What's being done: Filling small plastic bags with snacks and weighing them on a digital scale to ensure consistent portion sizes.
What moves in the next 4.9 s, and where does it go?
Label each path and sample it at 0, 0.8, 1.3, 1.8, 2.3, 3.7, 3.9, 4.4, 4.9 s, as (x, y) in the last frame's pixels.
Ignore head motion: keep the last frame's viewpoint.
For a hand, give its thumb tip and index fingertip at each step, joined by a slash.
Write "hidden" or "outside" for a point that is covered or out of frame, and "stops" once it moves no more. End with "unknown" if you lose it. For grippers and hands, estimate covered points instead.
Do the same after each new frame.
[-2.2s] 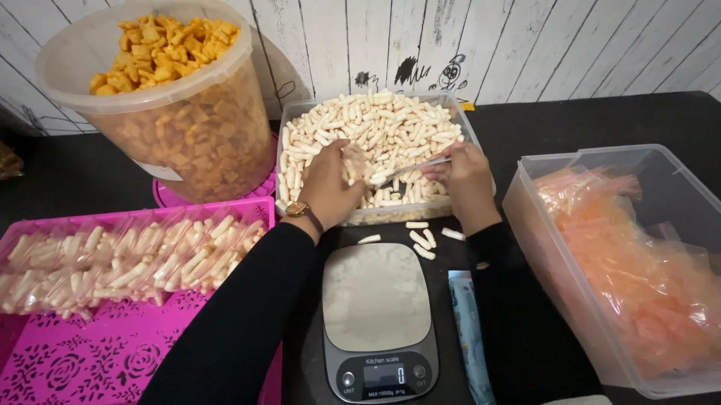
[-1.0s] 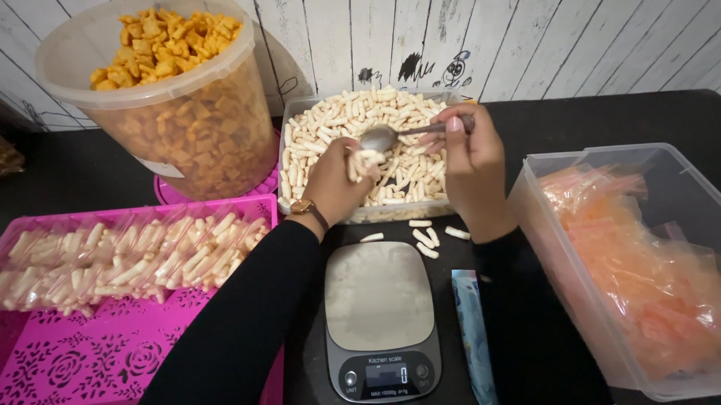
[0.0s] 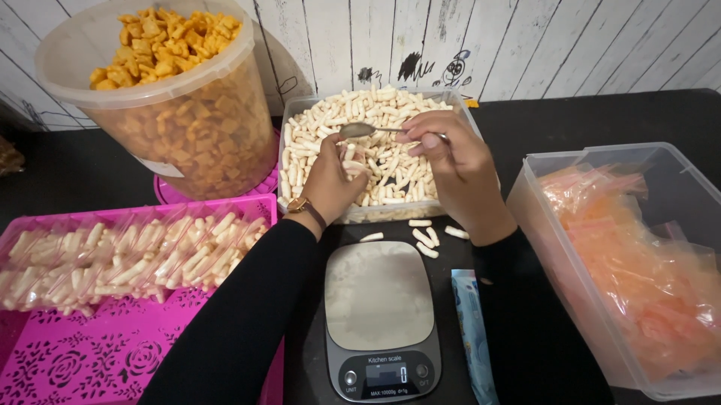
metal spoon: (390, 130) (406, 146) (388, 149) (387, 151) (414, 149) (405, 172) (408, 177) (415, 190) (415, 190)
small clear zip bag of white snack sticks: (354, 163) (357, 166) (356, 167) (357, 170) (360, 174) (361, 170) (376, 179) (403, 158) (396, 159)
left hand: (365, 179)/(342, 141) (366, 180)/(354, 141) (362, 178)/(351, 140) (365, 182)/(354, 137) (367, 187)/(360, 134) (346, 154)/(364, 123) (367, 167)/(392, 136) (384, 187)/(382, 180) (379, 179)/(379, 172)
right hand: (429, 133)/(411, 138) (443, 125)/(426, 136) (412, 147)/(400, 158) (414, 145)/(401, 155) (463, 124)/(446, 132) (409, 170)/(408, 165) (393, 171)/(388, 159) (429, 138)/(430, 136) (426, 141)/(425, 139)

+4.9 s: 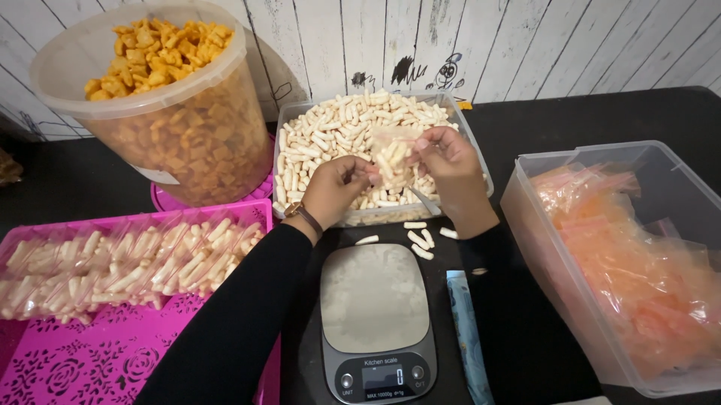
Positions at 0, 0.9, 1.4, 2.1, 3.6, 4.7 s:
small clear zip bag of white snack sticks: (392, 161) (378, 168) (383, 159) (386, 169) (376, 266) (371, 289)
left hand: (375, 181)/(376, 174) (390, 188)/(379, 162) (381, 181)/(367, 155) (371, 167)/(371, 156) (359, 232)/(361, 228) (331, 260)/(330, 236)
right hand: (421, 143)/(420, 141) (401, 151)/(401, 151) (406, 143)/(409, 144) (398, 154)/(398, 150) (401, 240)/(388, 231) (428, 234)/(425, 231)

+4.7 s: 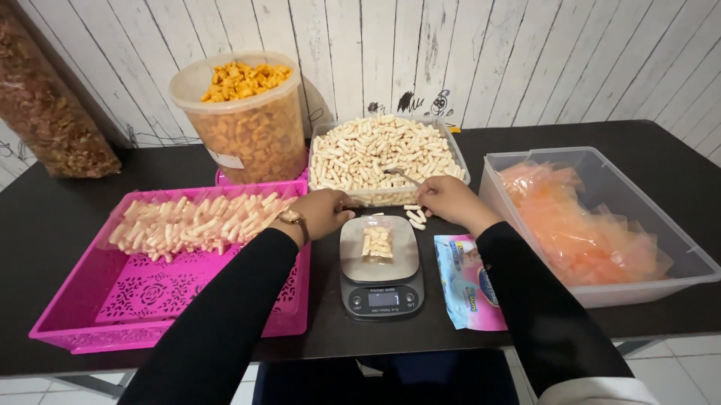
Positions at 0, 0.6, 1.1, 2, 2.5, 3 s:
small clear zip bag of white snack sticks: (377, 242) (380, 241) (369, 237) (128, 245) (119, 264) (107, 265)
left hand: (350, 216)/(349, 204) (375, 220)/(374, 213) (368, 207)/(368, 207) (118, 240)/(119, 240) (104, 255)/(103, 253) (95, 232)/(74, 233)
right hand: (419, 198)/(418, 199) (395, 226)/(391, 219) (381, 216)/(378, 211) (139, 219)/(123, 210) (149, 275)/(133, 271) (156, 268)/(134, 258)

